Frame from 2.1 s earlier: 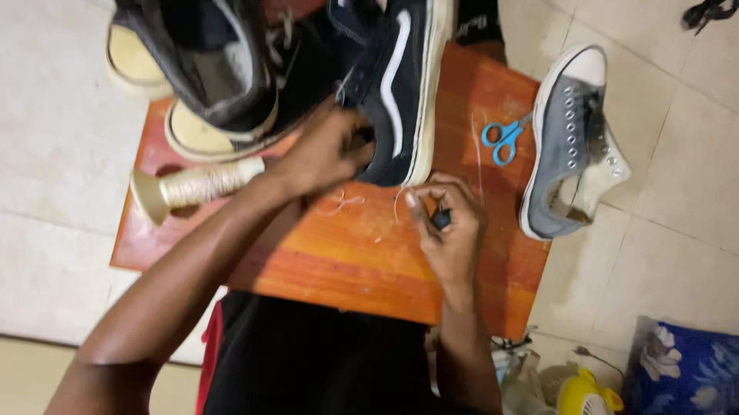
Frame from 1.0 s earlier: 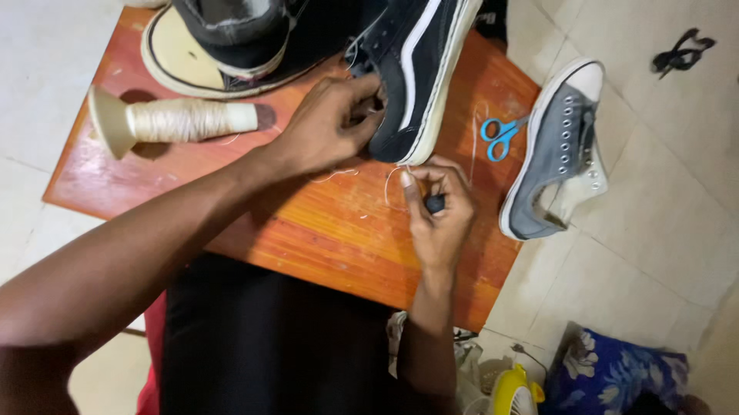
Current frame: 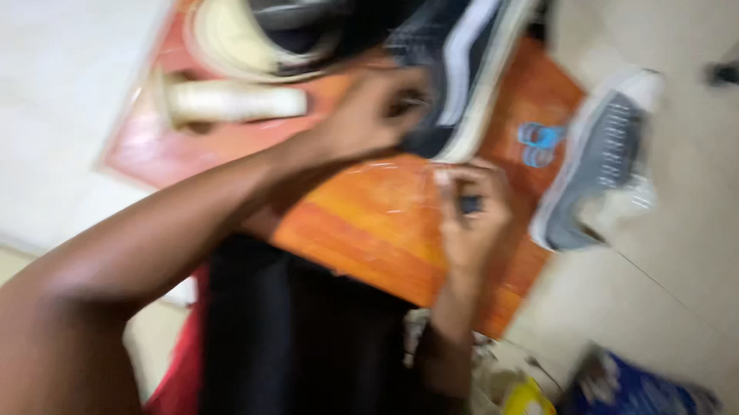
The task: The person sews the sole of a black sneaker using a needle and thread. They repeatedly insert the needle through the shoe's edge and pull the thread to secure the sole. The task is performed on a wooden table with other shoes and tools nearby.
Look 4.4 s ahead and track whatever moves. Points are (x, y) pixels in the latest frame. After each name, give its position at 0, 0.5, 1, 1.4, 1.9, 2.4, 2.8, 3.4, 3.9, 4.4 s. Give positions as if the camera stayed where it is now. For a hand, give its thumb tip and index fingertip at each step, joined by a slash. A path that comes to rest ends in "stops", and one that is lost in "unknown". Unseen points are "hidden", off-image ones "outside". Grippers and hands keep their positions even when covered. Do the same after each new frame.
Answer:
black sneaker with white stripe: (460, 69) (462, 80) (446, 75) (455, 72) (467, 70) (509, 62) (529, 45) (520, 46) stops
black-handled sewing awl: (470, 204) (474, 202) (471, 202) (474, 203) (477, 206) (537, 236) (572, 215) (554, 225) (574, 248) (587, 213)
white sewing thread: (426, 178) (429, 177) (434, 178) (437, 178) (443, 181) (508, 188) (541, 170) (505, 182) (538, 187) (560, 162)
left hand: (418, 112)/(425, 113) (423, 111)/(426, 115) (408, 123)/(399, 125) (410, 108)/(386, 109) (440, 168)/(426, 145) (505, 150)/(470, 151) (505, 146)/(491, 126) (498, 143)/(473, 137) (503, 144)/(486, 138) (503, 145)/(483, 137)
right hand: (441, 180)/(443, 183) (450, 168)/(454, 173) (450, 170)/(455, 175) (450, 170)/(455, 176) (446, 176)/(454, 185) (519, 209)/(511, 212) (560, 194)/(548, 188) (521, 207)/(517, 211) (601, 220)/(585, 219) (635, 159)/(613, 172)

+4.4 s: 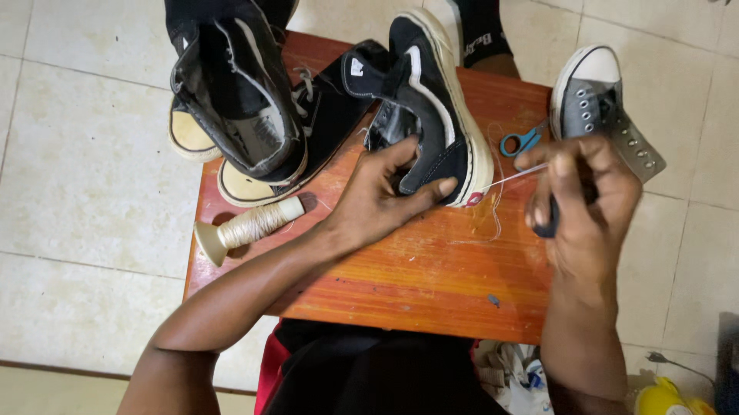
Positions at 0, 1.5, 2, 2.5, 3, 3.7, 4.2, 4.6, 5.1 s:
black-handled sewing awl: (550, 213) (515, 239) (515, 239) (515, 236) (515, 236) (567, 219) (568, 256) (522, 232) (524, 229)
white sewing thread: (508, 179) (492, 200) (493, 198) (493, 198) (493, 198) (492, 185) (486, 193) stops
right hand: (564, 159)/(558, 171) (484, 219)/(489, 218) (485, 215)/(492, 214) (487, 211)/(493, 214) (489, 212)/(496, 213) (535, 192)/(541, 192) (509, 272)/(518, 254) (473, 225)/(494, 209) (476, 219)/(500, 205)

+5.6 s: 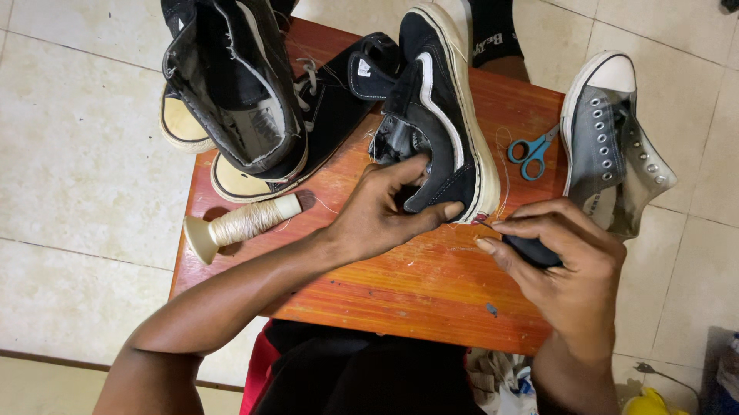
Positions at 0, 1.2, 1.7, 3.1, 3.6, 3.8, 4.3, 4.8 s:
black sneaker with white stripe: (439, 118) (439, 118) (439, 119) (420, 148) stops
black-handled sewing awl: (530, 248) (520, 252) (545, 283) (504, 339) (502, 356) (482, 361) (480, 334) (478, 295)
white sewing thread: (501, 211) (501, 211) (482, 248) (470, 313) (477, 323) (467, 325) (438, 309) (441, 290)
left hand: (458, 207)/(438, 203) (460, 206)/(435, 203) (460, 206)/(431, 202) (427, 248)/(404, 235) (416, 253)/(396, 239) (433, 276)/(420, 268) (428, 276)/(423, 270) (424, 289)/(421, 282)
right hand: (481, 236)/(495, 223) (484, 225)/(504, 225) (490, 278)/(511, 264) (462, 330)/(476, 331) (455, 350)/(470, 349) (439, 354)/(459, 351) (439, 346)/(459, 335) (457, 282)/(464, 272)

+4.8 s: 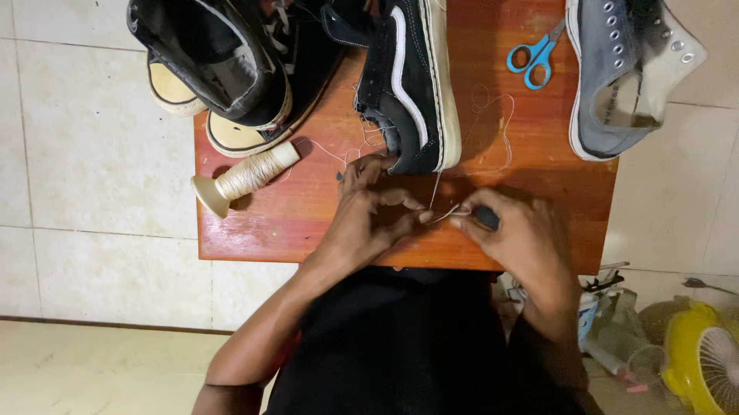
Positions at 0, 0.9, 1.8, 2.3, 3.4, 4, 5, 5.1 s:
black-handled sewing awl: (485, 217) (484, 211) (472, 200) (470, 225) (466, 207) (457, 272) (471, 199) (472, 200)
white sewing thread: (436, 210) (444, 190) (437, 190) (425, 232) (426, 232) (425, 236) (419, 237) (418, 238)
left hand: (426, 217)/(423, 211) (427, 213)/(423, 203) (429, 222)/(425, 215) (425, 212)/(415, 204) (432, 227)/(427, 216) (412, 217)/(414, 207) (397, 151)/(401, 135) (400, 147)/(402, 127)
right hand: (463, 207)/(469, 196) (440, 199)/(447, 202) (433, 192)/(440, 202) (424, 239)/(426, 230) (429, 206)/(438, 216) (433, 279)/(435, 271) (434, 185)/(447, 186) (440, 185)/(450, 187)

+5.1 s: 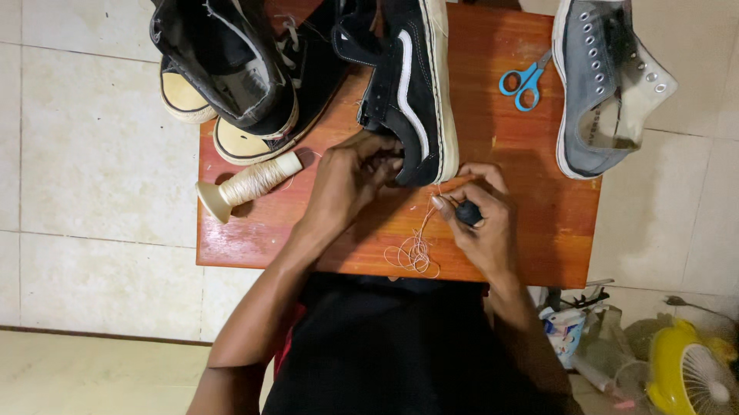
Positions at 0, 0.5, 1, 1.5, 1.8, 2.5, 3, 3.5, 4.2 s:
black-handled sewing awl: (468, 212) (467, 215) (466, 216) (474, 213) (479, 210) (479, 212) (483, 214) (478, 213) (490, 212)
left hand: (400, 161)/(402, 142) (396, 174)/(383, 174) (391, 175)/(384, 168) (394, 147)/(383, 143) (379, 159)/(382, 144) (393, 181)/(394, 181) (385, 155)/(387, 149) (397, 164)/(373, 169) (410, 200)/(396, 181)
right hand: (437, 197)/(447, 199) (432, 201)/(440, 203) (433, 202)/(440, 205) (442, 200)/(451, 203) (445, 198)/(453, 200) (446, 200)/(456, 202) (450, 202)/(459, 204) (447, 202)/(455, 204) (454, 193)/(461, 199)

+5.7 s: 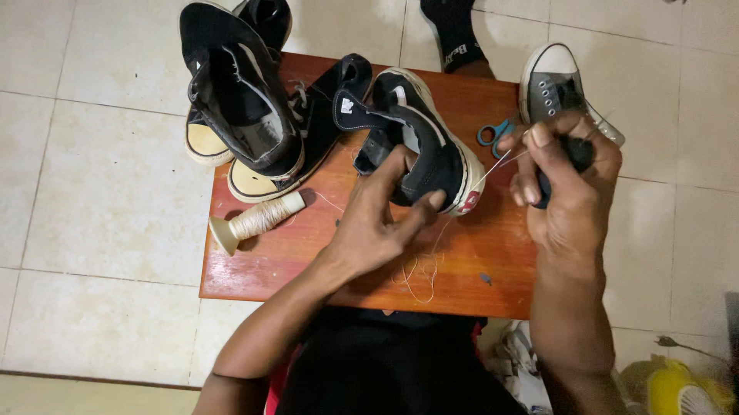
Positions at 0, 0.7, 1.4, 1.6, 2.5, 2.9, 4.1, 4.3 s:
black sneaker with white stripe: (423, 141) (407, 148) stops
black-handled sewing awl: (560, 167) (523, 191) (500, 261) (499, 260) (508, 257) (503, 256) (531, 268) (509, 283)
white sewing thread: (441, 236) (415, 260) (415, 260) (415, 260) (415, 260) (415, 260) (432, 244) (414, 255)
left hand: (436, 188)/(421, 190) (444, 187)/(406, 206) (429, 190)/(414, 206) (430, 191)/(415, 208) (431, 189)/(418, 206) stops
right hand: (537, 133)/(548, 140) (532, 167)/(530, 145) (472, 246)/(480, 233) (472, 242)/(475, 232) (482, 234)/(486, 226) (478, 237)/(481, 228) (511, 267)/(511, 252) (484, 292)/(477, 254)

